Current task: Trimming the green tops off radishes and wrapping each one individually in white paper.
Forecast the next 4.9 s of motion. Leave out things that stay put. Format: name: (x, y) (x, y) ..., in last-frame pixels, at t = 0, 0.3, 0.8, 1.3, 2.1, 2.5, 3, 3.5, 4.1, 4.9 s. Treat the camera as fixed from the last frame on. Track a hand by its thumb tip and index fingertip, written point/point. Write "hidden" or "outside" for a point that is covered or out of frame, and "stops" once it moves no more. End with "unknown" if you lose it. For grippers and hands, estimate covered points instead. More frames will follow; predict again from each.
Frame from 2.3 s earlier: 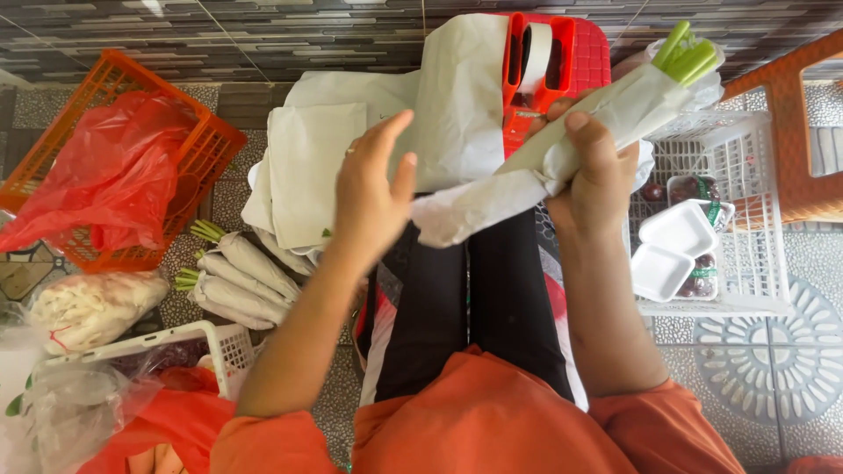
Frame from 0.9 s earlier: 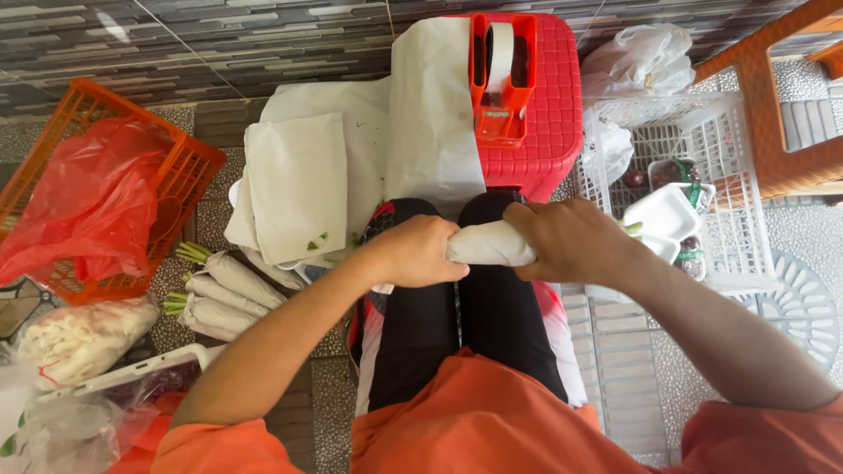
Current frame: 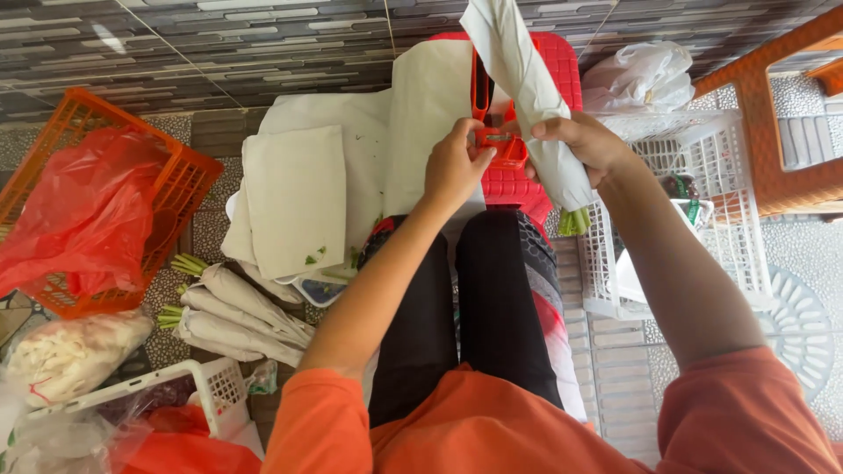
radish wrapped in white paper: (535, 103) (552, 102) (577, 154) (576, 143) (549, 158) (527, 136) (524, 132) (528, 136) (529, 188) (534, 191)
left hand: (493, 154)/(480, 131) (501, 146)/(490, 131) (495, 127)/(490, 123) (519, 170)/(522, 164) (496, 150)/(500, 150) (492, 171)/(493, 168) (492, 152)/(489, 141) (501, 134)/(505, 138) (472, 107)/(485, 119) (503, 121)/(498, 127)
right hand: (532, 125)/(525, 130) (552, 113)/(529, 124) (593, 194)/(548, 176) (592, 174)/(553, 178) (553, 192)/(555, 176) (538, 164)/(539, 154) (540, 168)/(539, 163) (545, 172)/(546, 169) (551, 225)/(543, 214) (554, 231)/(546, 209)

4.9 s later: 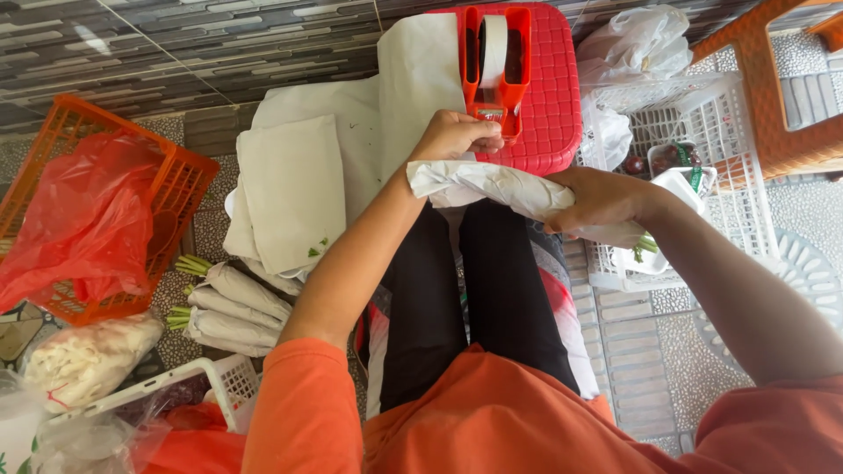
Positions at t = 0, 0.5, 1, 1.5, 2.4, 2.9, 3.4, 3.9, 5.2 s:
radish wrapped in white paper: (529, 196) (529, 190) (532, 204) (552, 182) (523, 176) (517, 195) (496, 201) (466, 203) (516, 109)
left hand: (497, 126)/(492, 132) (496, 125)/(491, 135) (502, 175)/(493, 181) (454, 170)/(467, 145) (501, 165)/(500, 171) (453, 101)/(481, 138) (487, 187)/(497, 159) (435, 183)/(435, 179) (482, 156)/(500, 162)
right hand: (550, 236)/(542, 214) (546, 223)/(538, 193) (553, 251)/(544, 216) (595, 245)/(559, 228) (520, 220)/(526, 201) (510, 226)/(529, 194) (494, 249)/(497, 199) (507, 242)/(497, 199) (544, 183)/(520, 179)

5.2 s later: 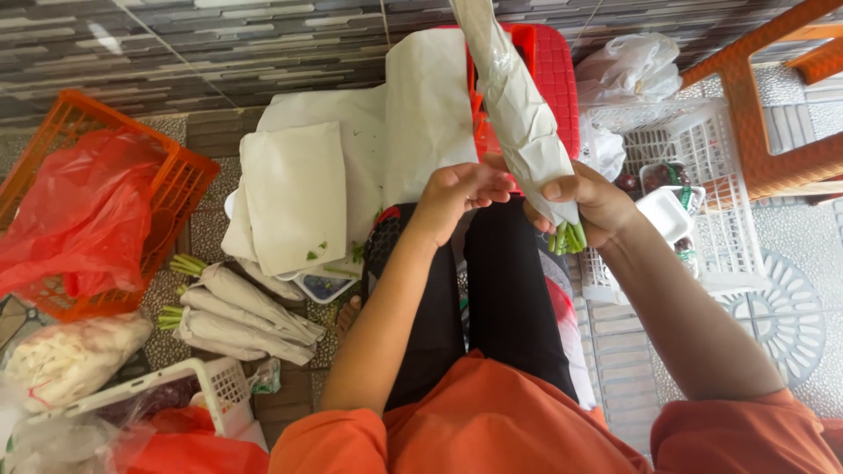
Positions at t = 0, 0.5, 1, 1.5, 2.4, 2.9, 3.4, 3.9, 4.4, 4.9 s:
radish wrapped in white paper: (519, 116) (636, 117) (508, 160) (480, 141) (477, 139) (467, 200) (475, 203) (479, 191) (478, 197) (476, 187)
left hand: (485, 162)/(503, 168) (480, 156)/(490, 168) (476, 146)/(488, 156) (491, 182)/(501, 192) (503, 168)/(497, 174) (486, 129)/(502, 142) (498, 129)/(505, 133) (498, 131)/(503, 132) (500, 131)/(505, 146) (476, 194)/(496, 226)
right hand: (547, 188)/(523, 184) (663, 212)/(636, 173) (543, 191)/(531, 176) (525, 171)/(525, 162) (530, 178)/(527, 172) (525, 234)/(514, 221) (532, 238)/(520, 228) (542, 227)/(525, 213) (541, 231)/(523, 214) (554, 231)/(532, 218)

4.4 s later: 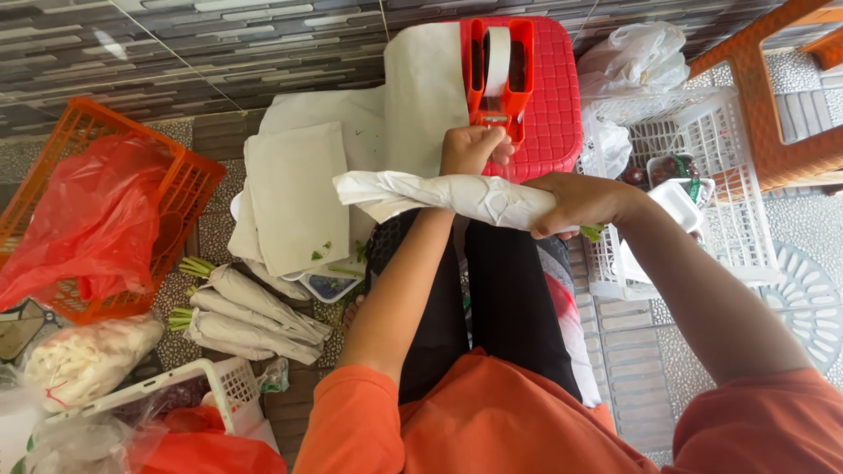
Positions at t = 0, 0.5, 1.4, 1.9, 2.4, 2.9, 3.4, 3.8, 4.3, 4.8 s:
radish wrapped in white paper: (479, 199) (477, 189) (480, 114) (449, 141) (412, 199) (452, 249) (500, 247) (511, 264) (510, 257) (542, 233)
left hand: (502, 133)/(506, 149) (477, 196)/(497, 228) (487, 193)/(481, 188) (490, 200)/(479, 212) (412, 243)/(418, 232) (366, 254)/(371, 249) (425, 253)/(422, 239) (462, 265)/(441, 250) (469, 254)/(452, 237) (440, 210)/(440, 214)
right hand: (542, 233)/(524, 217) (555, 233)/(533, 220) (560, 183)/(523, 181) (508, 208)/(497, 196) (465, 253)/(463, 226) (517, 270)/(497, 257) (569, 270)/(551, 258) (582, 269)/(549, 232) (489, 274)/(491, 265) (533, 227)/(511, 232)

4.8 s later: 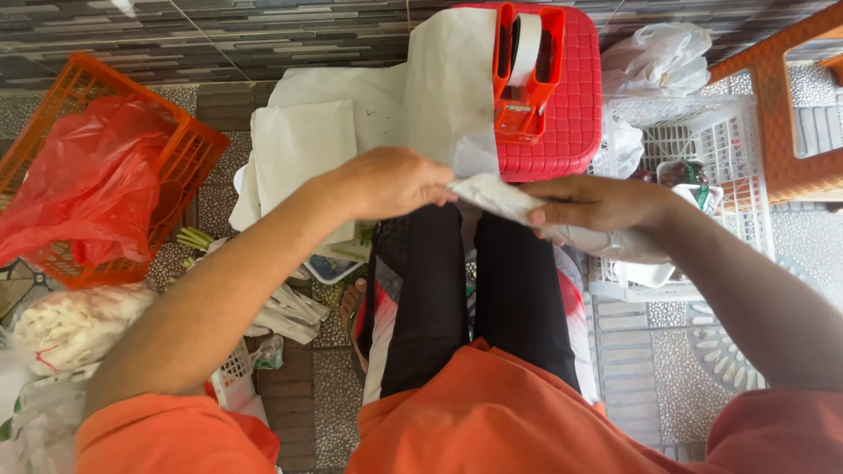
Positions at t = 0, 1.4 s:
radish wrapped in white paper: (547, 217) (564, 137)
left hand: (445, 189)/(445, 194) (505, 112)/(487, 117)
right hand: (538, 212)/(516, 216) (548, 81)/(523, 113)

